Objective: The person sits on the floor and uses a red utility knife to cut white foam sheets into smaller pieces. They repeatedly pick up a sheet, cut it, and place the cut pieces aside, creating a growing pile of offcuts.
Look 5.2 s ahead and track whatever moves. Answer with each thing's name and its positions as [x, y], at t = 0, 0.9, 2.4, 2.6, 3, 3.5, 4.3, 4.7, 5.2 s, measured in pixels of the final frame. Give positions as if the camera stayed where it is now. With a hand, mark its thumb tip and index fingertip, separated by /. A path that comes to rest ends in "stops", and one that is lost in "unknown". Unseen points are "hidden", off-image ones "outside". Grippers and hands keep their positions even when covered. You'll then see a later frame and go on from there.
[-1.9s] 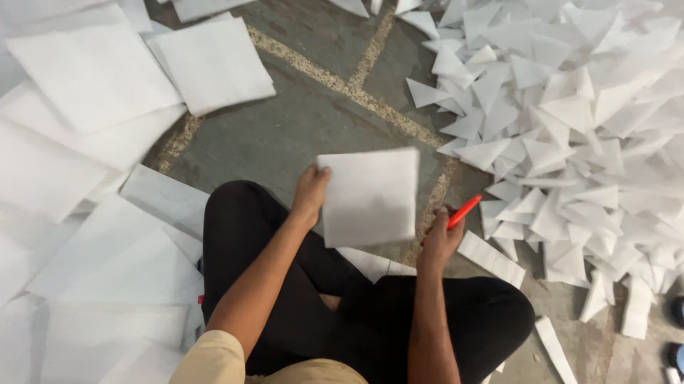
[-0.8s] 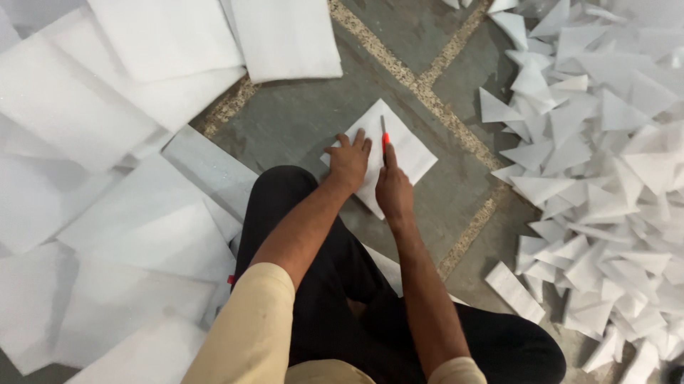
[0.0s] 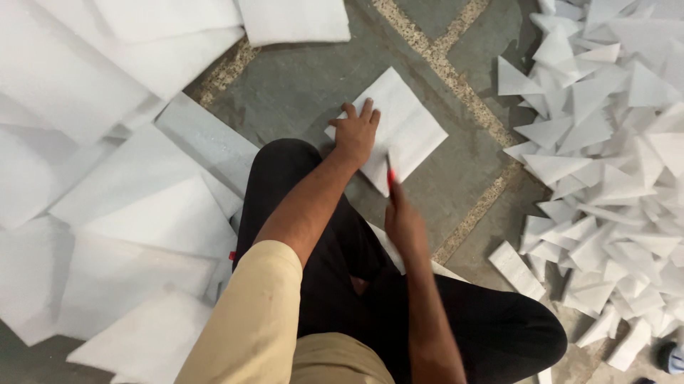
red utility knife: [391, 176] [403, 113] [403, 122] [402, 113] [391, 196] [391, 200] [398, 130] [392, 224] [440, 193]
white foam square sheet: [389, 131] [391, 132] [393, 134] [395, 134] [393, 135] [388, 135] [392, 135] [393, 136] [397, 179]
left hand: [366, 136]/[375, 109] [372, 139]/[380, 114] [370, 163]/[378, 118] [369, 156]/[380, 117] [371, 159]/[378, 117] [372, 150]/[378, 133] [372, 146]/[383, 117] [373, 146]/[383, 124] [372, 166]/[360, 132]
right hand: [390, 204]/[395, 179] [398, 138]/[409, 111] [398, 150]/[408, 125] [396, 139]/[406, 114] [391, 224]/[396, 201] [389, 231]/[400, 205] [396, 149]/[401, 124] [391, 251]/[403, 224] [424, 202]/[424, 205]

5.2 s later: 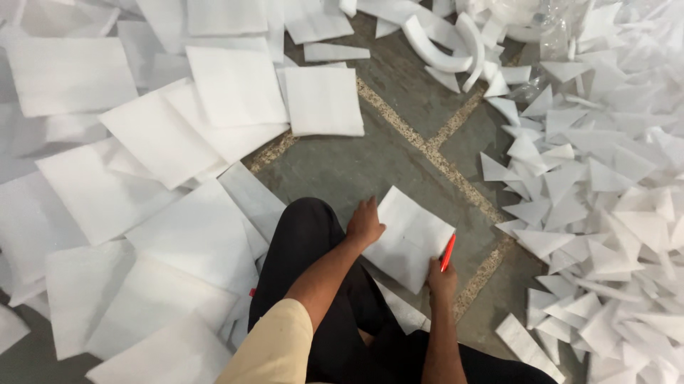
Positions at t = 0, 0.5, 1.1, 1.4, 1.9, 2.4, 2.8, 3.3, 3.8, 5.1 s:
red utility knife: [448, 252] [425, 246] [414, 254] [419, 261] [422, 256] [430, 268] [474, 270] [448, 268] [424, 267] [453, 248]
white foam square sheet: [407, 238] [400, 242] [393, 244] [397, 258] [406, 262] [405, 305] [401, 324] hidden hidden hidden
white foam square sheet: [324, 101] [324, 101] [324, 101] [324, 101] [324, 101] [324, 101] [324, 101] [324, 101] [324, 101] [394, 208]
left hand: [384, 225]/[373, 198] [407, 239]/[406, 223] [389, 220]/[391, 211] [401, 242]/[401, 235] [403, 267]/[406, 245] [415, 299]/[407, 263] [422, 336]/[424, 309] outside [351, 197]/[352, 159] [375, 221]/[388, 213]
right hand: [433, 260]/[434, 264] [414, 254]/[410, 249] [396, 260]/[403, 257] [403, 265]/[420, 251] [408, 266]/[422, 258] [426, 277]/[438, 273] [468, 284]/[482, 283] [470, 291]/[471, 284] [428, 283]/[434, 276] [448, 267]/[460, 251]

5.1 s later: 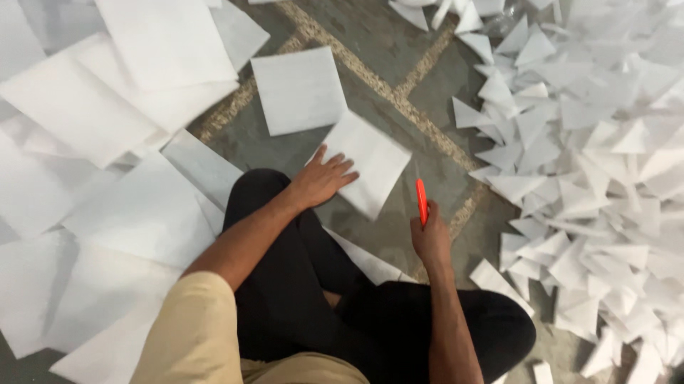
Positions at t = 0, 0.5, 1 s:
red utility knife: [421, 199] [413, 194] [355, 140]
left hand: [339, 179]/[353, 169] [327, 181]/[334, 158] [335, 171]/[342, 141]
right hand: [415, 219]/[428, 202] [407, 213]/[419, 190] [354, 166]/[358, 140]

